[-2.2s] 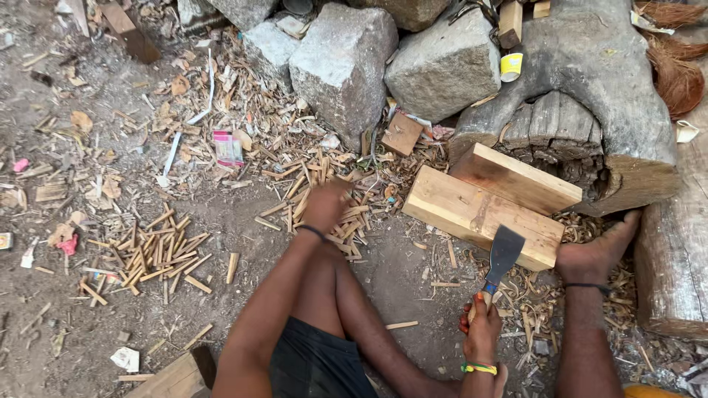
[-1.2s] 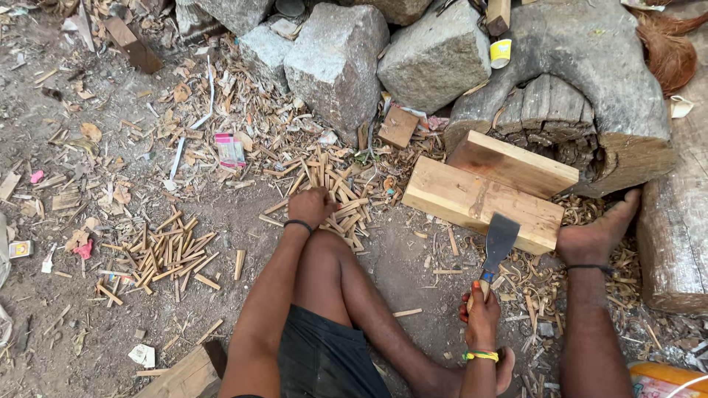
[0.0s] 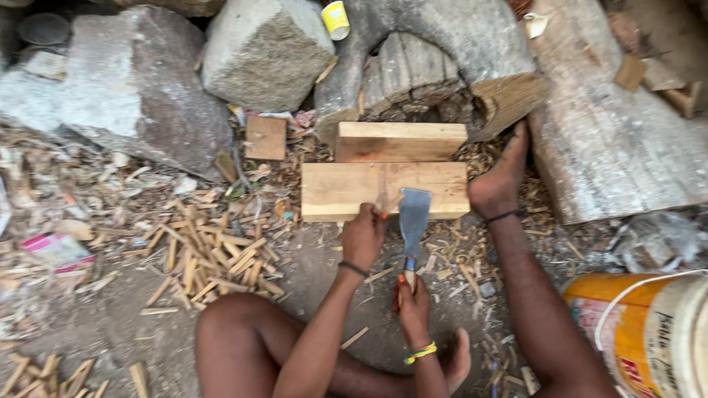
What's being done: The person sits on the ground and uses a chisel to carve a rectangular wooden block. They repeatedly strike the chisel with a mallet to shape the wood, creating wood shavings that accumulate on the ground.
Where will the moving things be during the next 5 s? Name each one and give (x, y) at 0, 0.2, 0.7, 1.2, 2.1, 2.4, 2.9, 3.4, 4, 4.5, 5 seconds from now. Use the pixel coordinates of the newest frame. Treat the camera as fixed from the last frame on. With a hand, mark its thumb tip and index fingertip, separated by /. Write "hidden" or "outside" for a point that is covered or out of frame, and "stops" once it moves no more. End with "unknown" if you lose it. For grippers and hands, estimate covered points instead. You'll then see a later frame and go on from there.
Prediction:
wide-bladed chisel with wooden handle: (412, 249) (411, 249) (416, 250) (421, 256) (409, 258) (401, 260) (382, 261) (382, 261) (381, 249) (370, 223) (448, 240)
small thin wooden stick: (392, 205) (358, 188) (356, 179) (349, 182) (347, 182) (339, 176) (339, 176) (339, 176) (339, 176) (339, 176) (349, 190)
left hand: (378, 211)/(371, 212) (362, 199)/(352, 203) (365, 194)/(344, 194) (357, 201)/(343, 181) (354, 201)/(347, 191) (373, 207)/(352, 177) (418, 253)/(400, 250) (415, 249)/(400, 247) (418, 239)/(397, 240) (410, 210)/(395, 208) (364, 205)/(356, 195)
right hand: (402, 276)/(400, 283) (400, 279)/(398, 285) (408, 279)/(405, 286) (423, 284)/(412, 287) (417, 285)/(405, 290) (410, 287)/(397, 292) (397, 288)/(384, 295) (398, 286)/(385, 297) (393, 278)/(382, 290) (468, 169)/(507, 132) (453, 175)/(518, 131)

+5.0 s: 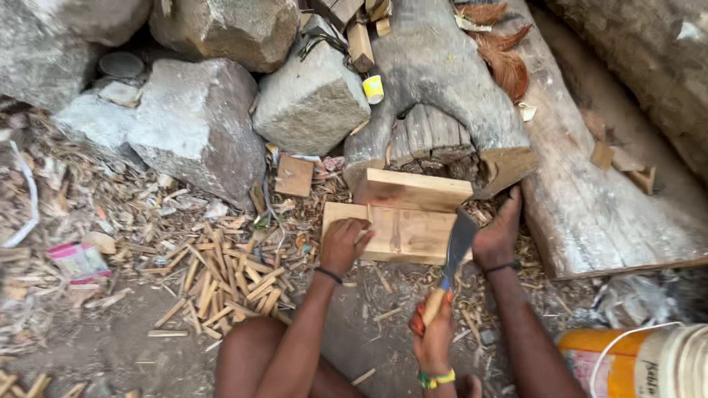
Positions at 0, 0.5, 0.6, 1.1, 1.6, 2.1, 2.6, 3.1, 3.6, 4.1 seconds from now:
wide-bladed chisel with wooden handle: (450, 271) (403, 289) (402, 288) (396, 286) (386, 287) (383, 286) stops
left hand: (373, 233)/(367, 224) (364, 231)/(358, 219) (364, 231)/(356, 218) (383, 237)/(366, 210) (422, 282)/(403, 281) (416, 280)/(399, 280) stops
right hand: (458, 214)/(513, 183) (473, 216)/(507, 175) (473, 216)/(506, 173) (471, 209)/(502, 169) (462, 205)/(505, 171) (477, 215)/(507, 175) (471, 207)/(503, 170) (472, 210)/(504, 171) (475, 214)/(505, 172) (469, 207)/(503, 171)

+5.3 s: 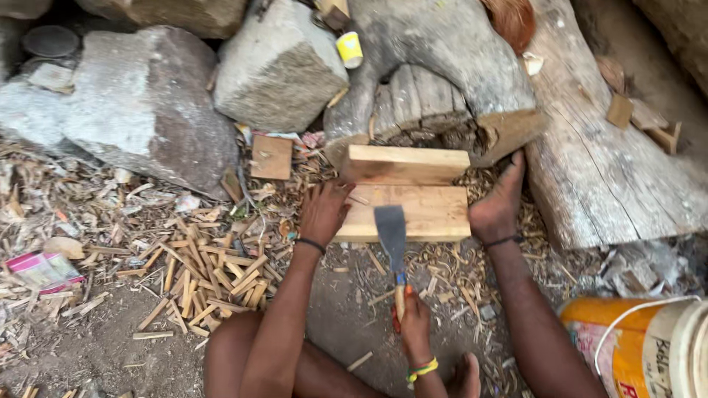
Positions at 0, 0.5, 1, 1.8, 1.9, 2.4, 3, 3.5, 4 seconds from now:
wide-bladed chisel with wooden handle: (396, 265) (408, 263) (409, 262) (408, 262) (411, 263) (419, 266) (415, 265) (399, 275) (392, 272)
small thin wooden stick: (356, 199) (364, 205) (368, 205) (372, 208) (371, 208) (369, 208) (359, 199) (368, 199) (368, 199)
left hand: (349, 205)/(349, 189) (351, 202)/(356, 201) (361, 218)/(358, 197) (378, 217)/(366, 189) (382, 218)/(361, 190) (377, 220)/(370, 207) (367, 222)/(362, 182) (434, 278)/(430, 250) (429, 268)/(411, 262)
right hand: (482, 195)/(516, 147) (482, 199)/(517, 144) (471, 190)/(519, 147) (478, 193)/(523, 145) (479, 195)/(523, 147) (484, 201)/(523, 146) (481, 197)/(518, 146) (467, 184)/(514, 142) (469, 183)/(513, 142)

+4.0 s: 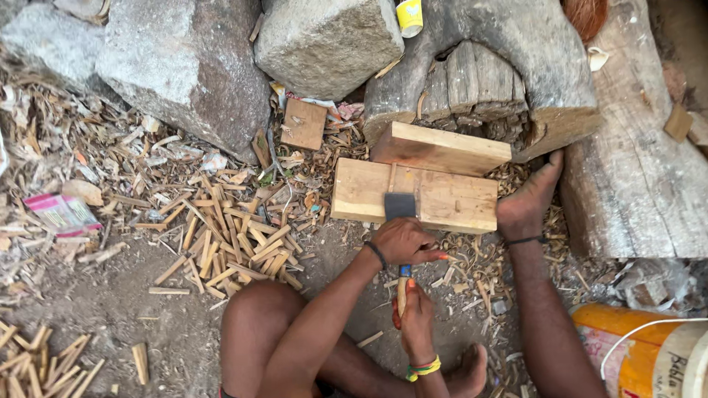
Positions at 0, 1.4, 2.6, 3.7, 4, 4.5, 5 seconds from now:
wide-bladed chisel with wooden handle: (404, 258) (415, 265) (410, 259) (404, 248) (409, 234) (397, 225) (456, 264)
left hand: (442, 258)/(422, 249) (451, 263)/(436, 255) (450, 253)/(428, 251) (446, 240)/(435, 237) (450, 219)/(436, 220) (439, 209)/(430, 208) (391, 200)/(385, 179)
right hand: (499, 179)/(556, 142) (502, 185)/(557, 148) (507, 186)/(554, 139) (508, 171)/(549, 131) (521, 163)/(553, 133) (494, 189)/(542, 157) (499, 194)/(565, 161)

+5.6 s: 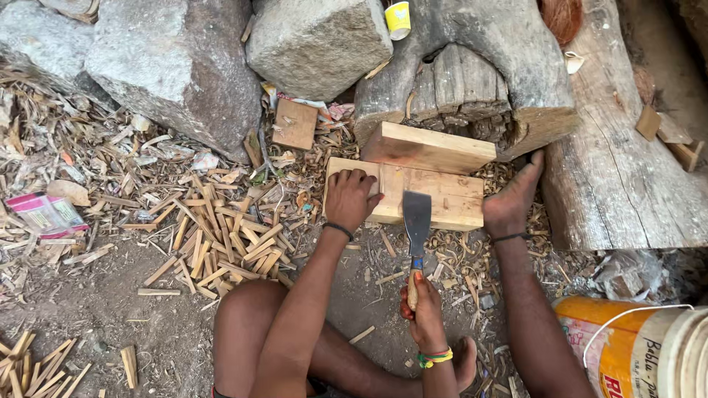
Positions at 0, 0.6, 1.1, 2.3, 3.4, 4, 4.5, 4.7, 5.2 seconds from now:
wide-bladed chisel with wooden handle: (417, 251) (402, 256) (393, 256) (387, 221) (400, 253) (394, 249) (391, 224) (390, 227) (422, 239)
small thin wooden stick: (378, 179) (388, 170) (388, 170) (388, 170) (388, 170) (388, 170) (388, 170) (383, 178) (372, 193)
left hand: (380, 196)/(372, 182) (421, 230)/(417, 197) (431, 248)/(412, 244) (421, 203)/(408, 203) (434, 238)/(424, 234) (426, 234)/(413, 233) (424, 208)/(412, 206) (424, 208)/(414, 204) (369, 201)/(360, 178)
right hand: (486, 185)/(538, 148) (499, 189)/(539, 147) (496, 191)/(538, 145) (479, 181)/(541, 144) (500, 180)/(534, 145) (493, 177)/(540, 142) (495, 182)/(542, 145) (485, 188)/(546, 151) (480, 186)/(542, 153)

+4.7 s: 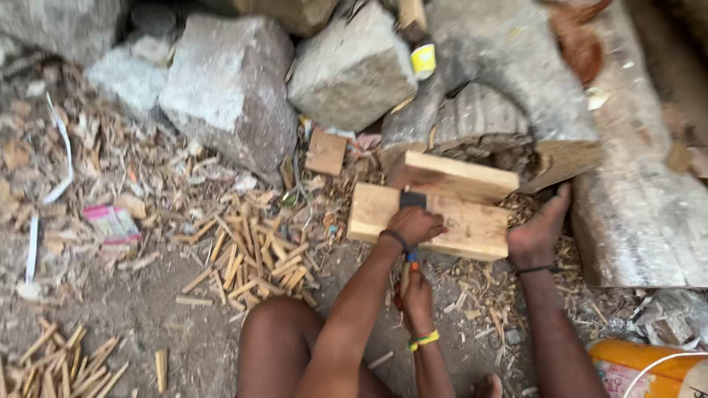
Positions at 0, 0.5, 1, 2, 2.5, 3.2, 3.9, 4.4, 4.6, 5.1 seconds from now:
wide-bladed chisel with wooden handle: (412, 245) (442, 258) (430, 271) (414, 278) (414, 277) (411, 265) (406, 239) (426, 272) stops
small thin wooden stick: (399, 192) (390, 208) (396, 197) stops
left hand: (446, 229)/(436, 225) (391, 220)/(383, 199) (396, 223)/(393, 204) (454, 277)/(438, 269) (450, 268)/(433, 266) (449, 259)/(434, 258) (448, 229)/(438, 225) (464, 270)/(445, 265) (460, 269)/(444, 265) (456, 268)/(438, 268)
right hand: (503, 207)/(562, 171) (499, 206)/(560, 174) (510, 211)/(557, 169) (516, 209)/(554, 164) (516, 212)/(555, 166) (512, 201)/(555, 157) (498, 196)/(553, 162) (506, 203)/(555, 167) (517, 212)/(555, 165) (515, 210)/(554, 163)

